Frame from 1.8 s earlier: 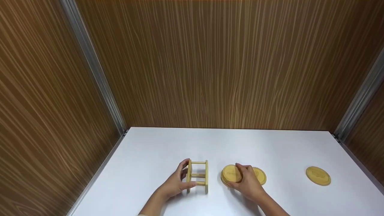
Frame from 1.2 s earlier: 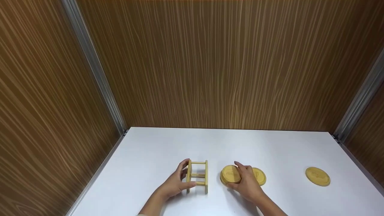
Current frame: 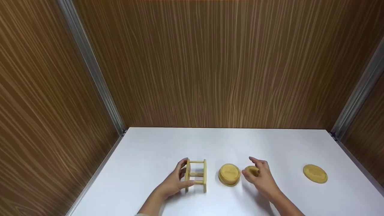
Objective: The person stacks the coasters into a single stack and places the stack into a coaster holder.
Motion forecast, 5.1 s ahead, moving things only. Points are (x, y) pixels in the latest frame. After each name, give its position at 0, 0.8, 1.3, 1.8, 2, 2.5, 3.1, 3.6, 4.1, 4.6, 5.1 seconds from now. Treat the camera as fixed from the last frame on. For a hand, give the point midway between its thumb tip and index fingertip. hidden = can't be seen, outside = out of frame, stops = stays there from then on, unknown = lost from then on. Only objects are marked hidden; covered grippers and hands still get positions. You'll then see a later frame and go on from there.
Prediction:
round wooden coaster: (253, 172) (253, 172) (253, 172) (254, 174) (254, 174) (255, 174) (259, 173) (260, 174) (260, 174) (260, 175) (257, 177)
right hand: (248, 162) (258, 168) (257, 172) (256, 172) (256, 172) (257, 172) (260, 171) (260, 171) (261, 171) (261, 172) (258, 174)

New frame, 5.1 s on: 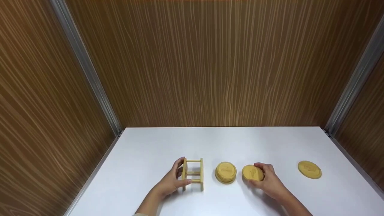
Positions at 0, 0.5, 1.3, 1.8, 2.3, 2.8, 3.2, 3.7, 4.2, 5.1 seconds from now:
round wooden coaster: (253, 173) (247, 172) (240, 170) (235, 168) (231, 166) (227, 167) stops
right hand: (254, 171) (248, 170) (241, 168) (236, 166) (232, 164) (228, 165) (228, 167) (228, 168) (228, 167) (235, 165)

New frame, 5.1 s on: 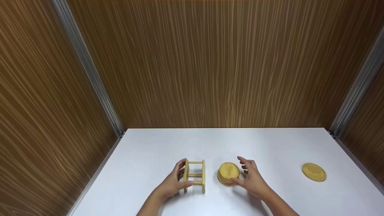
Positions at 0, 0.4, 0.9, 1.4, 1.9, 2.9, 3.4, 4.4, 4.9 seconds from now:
right hand: (237, 167) (245, 166) (263, 164) (283, 166) (304, 163) (320, 163) (319, 167) stops

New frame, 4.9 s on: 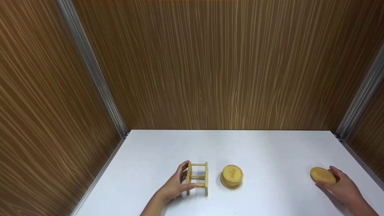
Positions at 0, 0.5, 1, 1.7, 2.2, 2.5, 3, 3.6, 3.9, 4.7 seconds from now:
round wooden coaster: (323, 176) (325, 176) (326, 177) (329, 178) (328, 178) (326, 179) (319, 179) (309, 176) (307, 176) (293, 171)
right hand: (325, 173) (326, 173) (327, 173) (331, 173) (330, 174) (329, 174) (322, 174) (312, 172) (310, 171) (296, 166)

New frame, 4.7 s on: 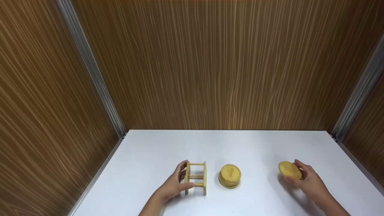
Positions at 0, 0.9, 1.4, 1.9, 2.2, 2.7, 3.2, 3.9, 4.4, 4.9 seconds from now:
round wooden coaster: (290, 170) (279, 172) (272, 173) (264, 174) (258, 175) (251, 175) (241, 173) (232, 171) stops
right hand: (293, 166) (281, 167) (274, 168) (266, 170) (260, 171) (253, 171) (243, 170) (234, 168) stops

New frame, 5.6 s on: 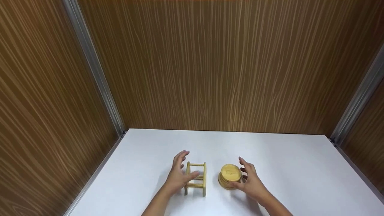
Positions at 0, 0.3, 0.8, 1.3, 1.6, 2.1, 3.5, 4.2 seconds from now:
left hand: (199, 159) (217, 158) (236, 168) (236, 171) stops
right hand: (237, 169) (239, 171) (238, 175) (239, 178) (238, 177) (237, 177) (238, 177) (241, 177)

